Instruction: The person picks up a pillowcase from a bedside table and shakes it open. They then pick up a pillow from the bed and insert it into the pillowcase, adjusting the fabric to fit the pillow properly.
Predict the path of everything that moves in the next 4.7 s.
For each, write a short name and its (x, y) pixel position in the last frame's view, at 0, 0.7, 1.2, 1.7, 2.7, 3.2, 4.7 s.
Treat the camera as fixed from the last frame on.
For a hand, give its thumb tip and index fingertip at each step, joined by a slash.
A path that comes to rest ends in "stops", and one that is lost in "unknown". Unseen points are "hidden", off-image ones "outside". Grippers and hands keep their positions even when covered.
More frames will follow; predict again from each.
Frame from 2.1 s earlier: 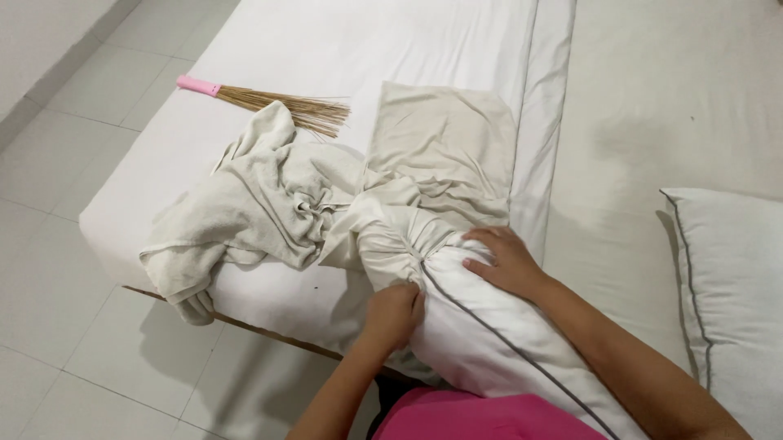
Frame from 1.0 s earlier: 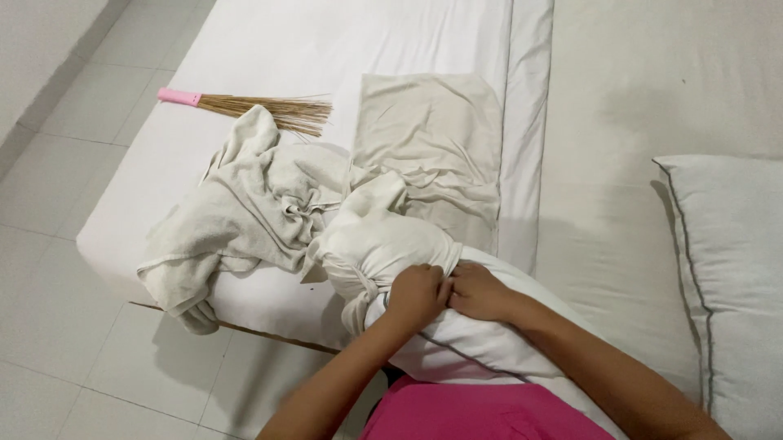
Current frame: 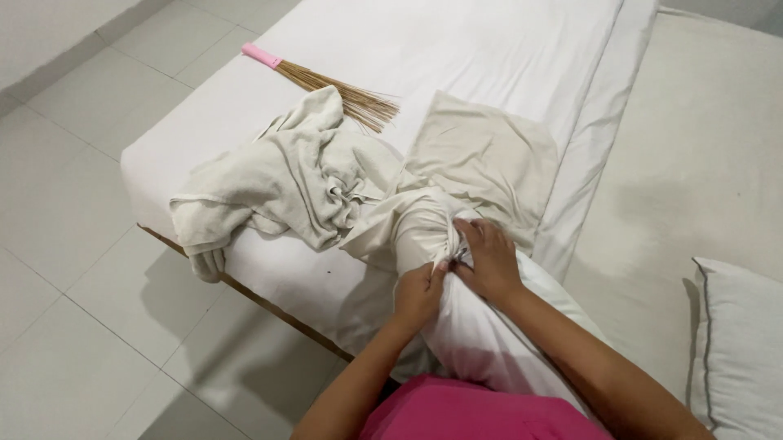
white pillow with gray piping: (495, 324) (509, 325) (498, 331) (492, 325) (479, 325) (475, 320) (470, 315)
cream white pillowcase: (418, 230) (442, 225) (435, 240) (443, 237) (419, 243) (415, 240) (417, 229)
left hand: (442, 264)/(439, 276) (462, 260)/(464, 270) (393, 194)/(396, 186) (424, 204)/(421, 194) (402, 245)/(395, 247) (398, 222)/(384, 216) (408, 248)/(407, 248)
right hand: (449, 267)/(457, 222) (500, 241)/(503, 206) (481, 272)/(483, 254) (474, 271)/(480, 255) (444, 233)/(443, 221) (406, 254)/(418, 242) (429, 252)/(446, 210)

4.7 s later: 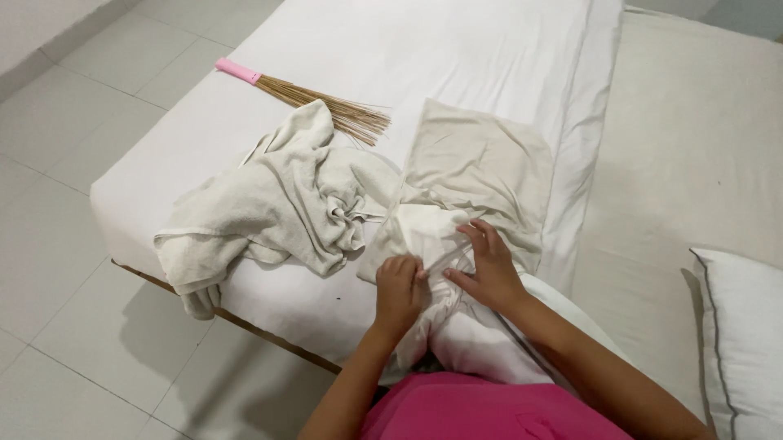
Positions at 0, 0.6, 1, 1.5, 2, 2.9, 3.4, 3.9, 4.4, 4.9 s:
white pillow with gray piping: (495, 336) (510, 333) (521, 341) (560, 352) (624, 351) (636, 309) (624, 297) (619, 302) (624, 309) (655, 374)
cream white pillowcase: (431, 251) (434, 241) (463, 246) (485, 241) (520, 231) (501, 248) (507, 249) (505, 251) (505, 250) (571, 273)
left hand: (424, 271)/(422, 270) (429, 277)/(423, 266) (440, 276)/(438, 265) (501, 296)/(497, 294) (494, 258)/(492, 248) (476, 288)/(467, 276) (462, 288)/(462, 282) (487, 307)/(486, 301) (464, 305)/(463, 297) (526, 240)/(521, 239)
right hand: (445, 273)/(460, 228) (476, 236)/(470, 223) (512, 262)/(514, 263) (517, 293)/(535, 233) (574, 268)/(591, 234) (561, 291)/(581, 257) (534, 328)/(549, 275) (543, 315)/(555, 269) (564, 340)/(567, 310) (658, 301)/(649, 295)

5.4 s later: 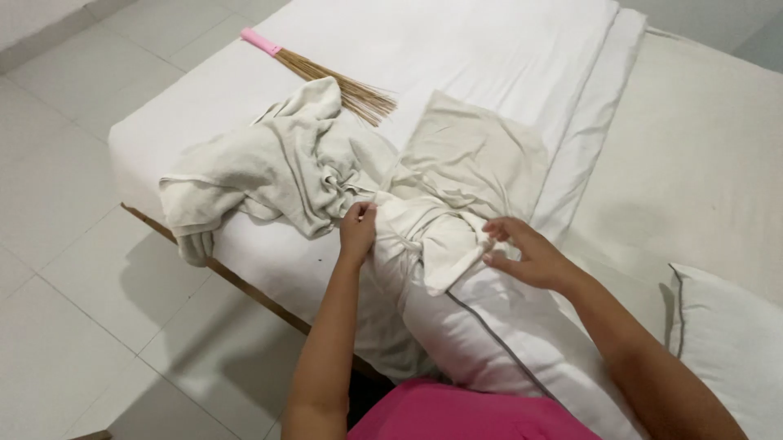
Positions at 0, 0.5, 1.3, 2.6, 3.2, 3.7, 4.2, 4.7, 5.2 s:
white pillow with gray piping: (502, 324) (463, 312) (452, 302) (478, 322) (489, 309) (495, 315) (497, 308) (492, 300) (507, 290)
cream white pillowcase: (428, 241) (411, 242) (415, 238) (433, 244) (438, 236) (446, 248) (451, 240) (458, 216) (470, 214)
left hand: (370, 207)/(371, 207) (374, 203)/(373, 205) (378, 212)/(376, 214) (394, 251)/(390, 242) (423, 271)/(420, 264) (436, 223)/(431, 222) (439, 209)/(437, 209) (412, 226)/(409, 226) (447, 208)/(444, 210)
right hand: (484, 260)/(484, 233) (397, 238)/(404, 212) (399, 237)/(405, 210) (459, 261)/(473, 256) (463, 230)/(471, 231) (460, 249)/(467, 248) (465, 227)/(465, 225) (436, 246)/(442, 213) (484, 220)/(503, 180)

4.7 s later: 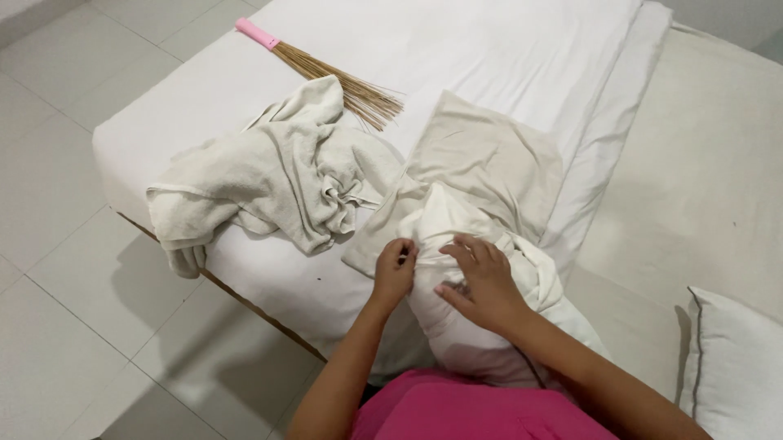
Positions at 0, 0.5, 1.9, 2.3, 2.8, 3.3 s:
white pillow with gray piping: (502, 340) (517, 325) (499, 337) (488, 342) (481, 351) (489, 363)
cream white pillowcase: (465, 244) (478, 239) (461, 253) (444, 253) (439, 261) (453, 278)
left hand: (415, 249)/(412, 249) (452, 231)/(450, 232) (431, 267)/(423, 269) (425, 293)/(419, 288) (428, 279)/(423, 276) (432, 286)/(425, 280)
right hand: (442, 283)/(449, 247) (494, 249)/(515, 206) (464, 274)/(485, 264) (446, 266)/(460, 243) (445, 256)/(448, 251) (468, 281)/(468, 275)

